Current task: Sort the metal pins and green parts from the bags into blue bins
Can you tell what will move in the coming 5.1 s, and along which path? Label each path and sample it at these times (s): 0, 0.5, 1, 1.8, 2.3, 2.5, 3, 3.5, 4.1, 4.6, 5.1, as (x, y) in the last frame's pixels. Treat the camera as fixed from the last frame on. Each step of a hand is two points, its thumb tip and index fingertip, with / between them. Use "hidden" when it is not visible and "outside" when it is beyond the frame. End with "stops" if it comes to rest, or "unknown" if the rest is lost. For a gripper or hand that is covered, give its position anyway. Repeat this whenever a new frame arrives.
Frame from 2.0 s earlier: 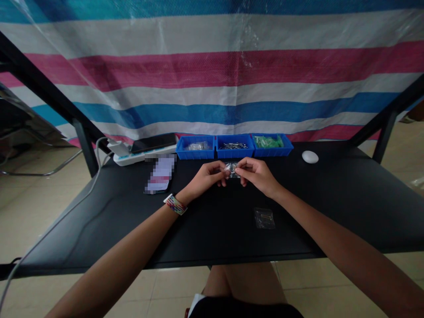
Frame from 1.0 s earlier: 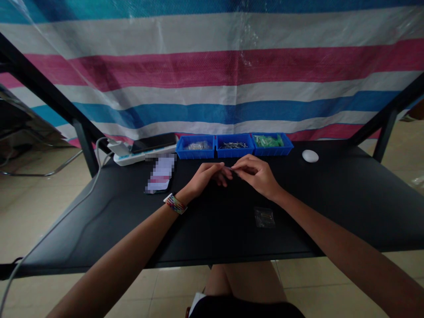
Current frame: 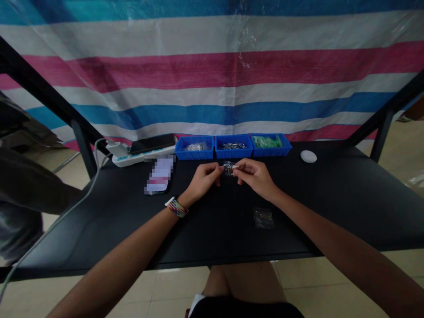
small clear plastic bag: (229, 169) (228, 168) (189, 143) hidden hidden hidden hidden hidden hidden hidden hidden
small clear plastic bag: (264, 218) (264, 218) (264, 218) (264, 218) (261, 215) (256, 204) (231, 163) (230, 169) stops
left hand: (226, 167)/(219, 180) (226, 169)/(226, 170) (197, 149)/(201, 147) (251, 212)/(264, 208) (256, 220)/(260, 215) (249, 206)/(250, 207) (227, 163)/(226, 168) (235, 174)/(231, 177) (233, 173)/(229, 177) (222, 161)/(218, 188) (225, 166)/(226, 173)
right hand: (232, 172)/(233, 170) (238, 173)/(226, 173) (236, 182)/(223, 179) (248, 161)/(244, 159) (244, 163)/(241, 162) (244, 163)/(241, 163) (235, 170)/(236, 168) (233, 175)/(238, 176) (235, 171)/(235, 169) (236, 168)/(237, 168) (237, 172)/(234, 172)

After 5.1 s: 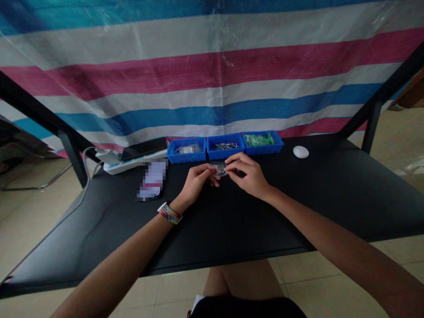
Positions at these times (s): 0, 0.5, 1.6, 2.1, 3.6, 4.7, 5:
small clear plastic bag: (220, 169) (222, 167) (186, 149) hidden hidden hidden hidden
blue plastic bin: (262, 143) (262, 143) (262, 143) (264, 144) (254, 177) (251, 159) (263, 155)
bunch of green plastic bags: (259, 140) (259, 140) (259, 140) (260, 141) (248, 175) (232, 185) (232, 185)
left hand: (216, 168)/(218, 174) (220, 169)/(221, 174) (186, 150)/(188, 145) (201, 161)/(206, 159) (237, 205)/(237, 160) (236, 216)/(236, 161) (236, 220)/(244, 174)
right hand: (228, 173)/(224, 173) (225, 169)/(227, 170) (257, 147)/(251, 140) (278, 144)/(278, 135) (271, 194)/(276, 178) (266, 191)/(263, 178) (277, 183)/(274, 172)

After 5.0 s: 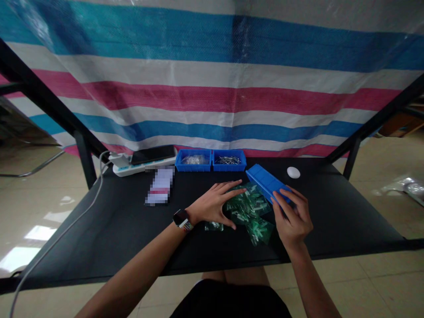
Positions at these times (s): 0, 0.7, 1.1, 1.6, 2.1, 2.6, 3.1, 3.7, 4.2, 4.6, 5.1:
blue plastic bin: (268, 185) (268, 164) (263, 159) stops
blue plastic bin: (229, 161) (229, 161) (229, 161) (229, 161) (229, 161) (228, 163) (230, 166) (231, 184) (253, 187) (285, 196) (269, 197)
bunch of green plastic bags: (249, 210) (249, 210) (249, 210) (249, 210) (249, 210) (249, 210) (249, 210) (249, 210) (249, 210) (245, 203) (240, 193)
bunch of metal pins: (229, 160) (229, 160) (229, 160) (229, 160) (229, 160) (228, 164) (232, 168) (230, 188) (252, 191) (279, 199) (266, 201)
left hand: (236, 231)/(246, 190) (237, 227)/(245, 198) (238, 226)/(244, 197) (238, 225)/(244, 198) (239, 226)/(244, 197) (237, 212)/(241, 197) (219, 180)/(224, 186) (215, 174)/(216, 178) (227, 183)/(227, 169) (239, 217)/(247, 204) (230, 189)/(230, 189)
right hand: (274, 202)/(273, 195) (279, 154)/(279, 152) (269, 153)/(271, 153) (271, 155)/(269, 154) (253, 154)/(254, 145) (231, 172)/(226, 150) (234, 178)/(231, 152) (234, 189)/(239, 168) (264, 184)/(258, 175) (295, 197)/(292, 189) (280, 199)/(281, 187)

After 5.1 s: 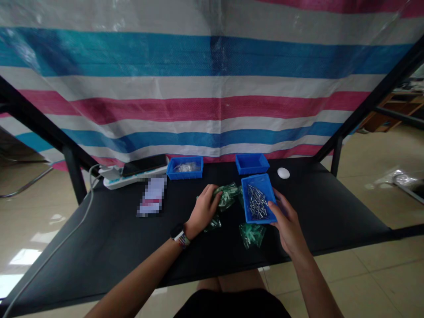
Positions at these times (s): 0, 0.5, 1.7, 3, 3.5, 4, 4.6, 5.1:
blue plastic bin: (259, 199) (246, 199) (241, 190) hidden (221, 165) stops
bunch of green plastic bags: (227, 198) (216, 191) (214, 192) (224, 201) (228, 205) (228, 205) (232, 199) (235, 205)
bunch of metal pins: (256, 203) (244, 206) (232, 218) (232, 218) (232, 218) (232, 218) (232, 218) (235, 221)
left hand: (221, 194)/(222, 194) (211, 187)/(210, 189) (215, 190)/(214, 190) (220, 195)/(220, 199) (202, 185)/(207, 189) (197, 182)/(201, 186) (221, 197)/(225, 189) (231, 217)/(234, 198)
right hand: (269, 200)/(270, 189) (250, 201)/(253, 185) (244, 201)/(243, 181) unknown

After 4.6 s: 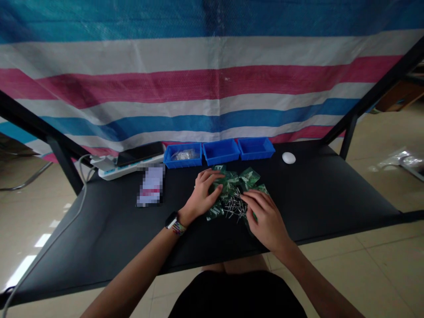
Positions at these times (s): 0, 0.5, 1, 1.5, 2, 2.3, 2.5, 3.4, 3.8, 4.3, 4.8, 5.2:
blue plastic bin: (184, 155) (184, 155) (184, 155) (184, 155) (184, 155) (184, 155) (184, 155) (183, 154) (174, 150) (260, 185) (257, 181) (258, 177)
bunch of green plastic bags: (233, 187) (237, 193) (233, 190) (229, 197) stops
bunch of metal pins: (235, 206) (238, 208) (236, 214) (240, 216) stops
bunch of clear plastic bags: (184, 155) (184, 155) (184, 155) (184, 155) (184, 155) (184, 155) (184, 155) (186, 153) (182, 146) (210, 166) (245, 191) (247, 194)
left hand: (222, 185)/(226, 177) (233, 205)/(235, 186) (238, 202)/(236, 189) (218, 164)/(228, 151) (215, 162)/(228, 156) (215, 161)/(228, 157) (215, 161)/(228, 157) (187, 167)/(190, 161) (185, 160)/(189, 154) (267, 179)/(258, 186) (240, 198)/(239, 176) (249, 211)/(247, 185)
right hand: (249, 208)/(237, 196) (245, 215)/(246, 183) (240, 205)/(234, 182) (254, 159)/(247, 150) (252, 156)/(244, 154) (252, 157)/(244, 155) (252, 157)/(244, 155) (255, 159)/(248, 156) (256, 164)/(250, 162) (265, 187)/(255, 170) (261, 174)/(255, 165) (261, 171)/(258, 160)

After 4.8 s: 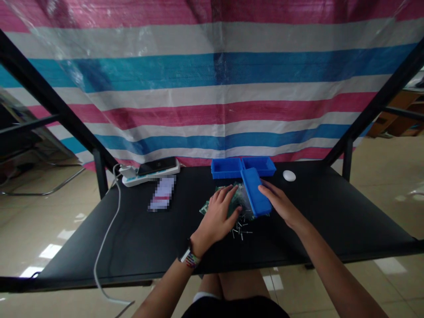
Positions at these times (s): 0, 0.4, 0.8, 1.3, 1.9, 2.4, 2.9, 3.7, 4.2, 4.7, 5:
blue plastic bin: (256, 192) (256, 189) (273, 181) (278, 185) (223, 189) (193, 171) (194, 168) stops
left hand: (240, 207)/(240, 187) (248, 221)/(247, 196) (246, 218)/(247, 197) (246, 215)/(249, 192) (205, 183)/(206, 182) (178, 171)/(178, 172) (182, 167)/(181, 170) (181, 170)/(180, 164) (188, 166)/(182, 161) (203, 171)/(202, 169) (209, 174)/(210, 166)
right hand: (259, 185)/(255, 179) (259, 183)/(258, 174) (275, 177)/(274, 168) (292, 178)/(272, 179) (262, 193)/(243, 199) (277, 180)/(269, 181) (255, 170)/(252, 167) (247, 176)/(240, 166) stops

